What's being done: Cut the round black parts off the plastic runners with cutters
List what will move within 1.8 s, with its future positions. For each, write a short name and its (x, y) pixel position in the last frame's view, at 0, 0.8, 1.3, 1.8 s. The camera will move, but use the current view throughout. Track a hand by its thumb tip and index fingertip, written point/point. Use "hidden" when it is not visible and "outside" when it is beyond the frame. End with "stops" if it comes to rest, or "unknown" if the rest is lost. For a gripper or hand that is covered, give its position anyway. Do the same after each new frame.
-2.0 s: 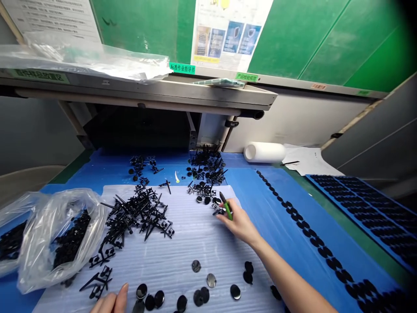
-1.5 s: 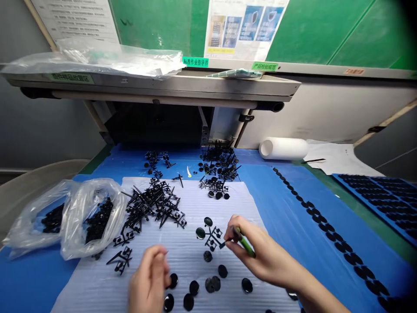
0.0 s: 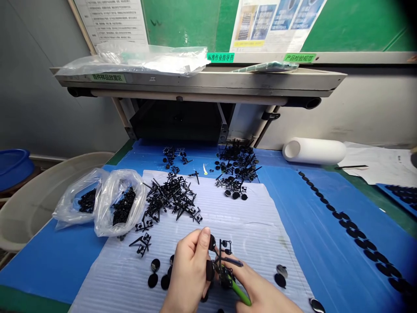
green-handled cutters: (236, 288) (233, 257) (222, 256) (212, 249)
black plastic runner: (222, 259) (220, 228) (214, 227) (202, 224)
left hand: (210, 228)/(211, 252) (207, 228)/(203, 250) (199, 232)/(203, 252) (186, 228)/(194, 246)
right hand: (249, 308)/(217, 279) (245, 275)/(226, 258) (235, 279)/(214, 250) (223, 260)/(209, 250)

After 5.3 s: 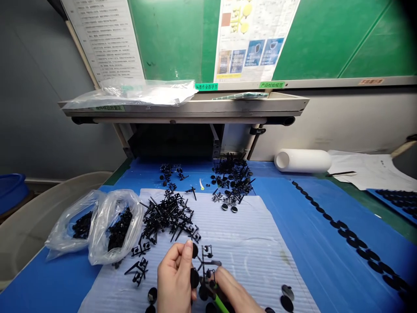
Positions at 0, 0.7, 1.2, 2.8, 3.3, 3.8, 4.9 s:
green-handled cutters: (218, 301) (227, 310) (227, 278) (207, 230) (247, 194) (275, 222) (225, 296)
black plastic runner: (207, 265) (217, 282) (215, 245) hidden hidden hidden hidden
black plastic runner: hidden hidden hidden hidden (239, 197) (236, 216) (213, 266)
left hand: (193, 242)/(192, 263) (206, 249)/(203, 274) (198, 250)/(199, 275) (171, 242)/(175, 259) unknown
right hand: outside/(206, 293) outside/(202, 298) (241, 299)/(221, 278) (216, 237)/(209, 234) (243, 198)/(244, 196) (257, 218)/(261, 218) (230, 312)/(207, 289)

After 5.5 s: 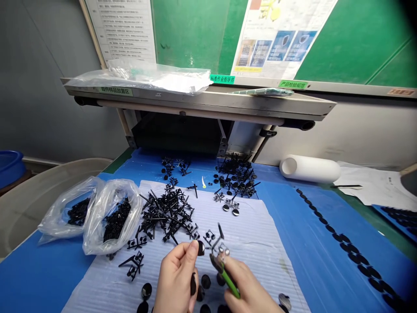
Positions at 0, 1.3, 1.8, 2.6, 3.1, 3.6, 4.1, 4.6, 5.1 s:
green-handled cutters: (225, 276) (199, 242) (245, 197) (247, 233) (283, 252) (272, 299) (272, 304) (274, 306) (262, 277)
black plastic runner: (231, 205) (231, 205) (233, 205) (223, 229) (249, 239) (259, 266) (262, 273) (263, 286) (255, 246)
left hand: (199, 241)/(200, 264) (165, 238)/(169, 251) (180, 250)/(175, 261) (204, 230)/(211, 249) (239, 222)/(240, 239) (254, 234)/(249, 254) (258, 238)/(252, 256) (258, 242)/(251, 259) (249, 240)/(243, 262)
right hand: (235, 296)/(216, 280) (216, 253)/(207, 248) (241, 201)/(244, 198) (242, 228)/(241, 225) (274, 246)/(275, 241) outside/(247, 281) outside/(241, 272) outside/(262, 307) (272, 301)/(254, 271)

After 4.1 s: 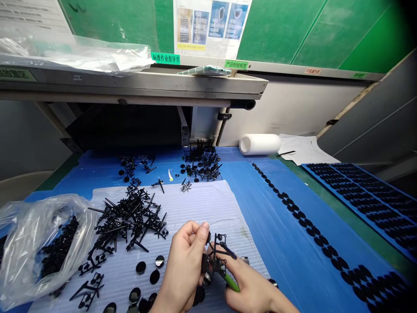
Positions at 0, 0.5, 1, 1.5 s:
green-handled cutters: (226, 276) (229, 276) (221, 253) (220, 251)
black plastic runner: (217, 252) (220, 261) (215, 226) (216, 224)
left hand: (208, 223)/(205, 241) (209, 227)/(204, 244) (200, 227)/(196, 250) (202, 227)/(198, 252)
right hand: (235, 296)/(200, 257) (236, 288)/(219, 281) (228, 271)/(213, 251) (227, 268)/(211, 249)

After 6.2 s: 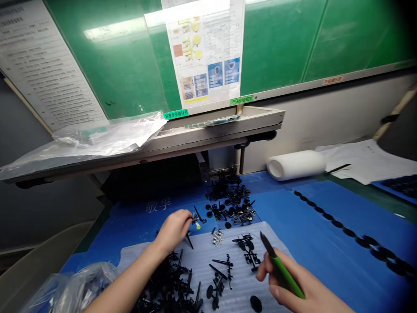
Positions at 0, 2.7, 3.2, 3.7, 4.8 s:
green-handled cutters: (279, 265) hidden outside outside outside

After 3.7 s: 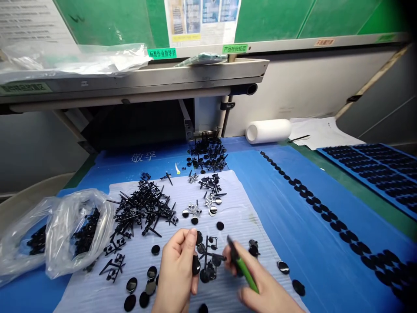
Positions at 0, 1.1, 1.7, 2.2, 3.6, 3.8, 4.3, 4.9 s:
green-handled cutters: (241, 263) (217, 272) (202, 252) (189, 245) (183, 180) (200, 181) (205, 239) (207, 230)
black plastic runner: (210, 256) (207, 249) (191, 221) (179, 219) hidden hidden hidden hidden
black plastic runner: hidden hidden hidden hidden hidden (192, 190) (186, 275) (185, 273)
left hand: (199, 229)/(197, 251) (192, 230)/(193, 253) (174, 231)/(174, 256) (159, 230)/(161, 253) (149, 243)/(146, 251) (148, 243)/(146, 246) (183, 230)/(189, 234) (183, 238)/(181, 249)
right hand: (244, 295)/(225, 268) (227, 287)/(207, 274) (215, 266)/(199, 253) (200, 256)/(186, 244) (189, 188)/(186, 184) (201, 190)/(197, 187) (199, 265)/(195, 250) (194, 244)/(196, 233)

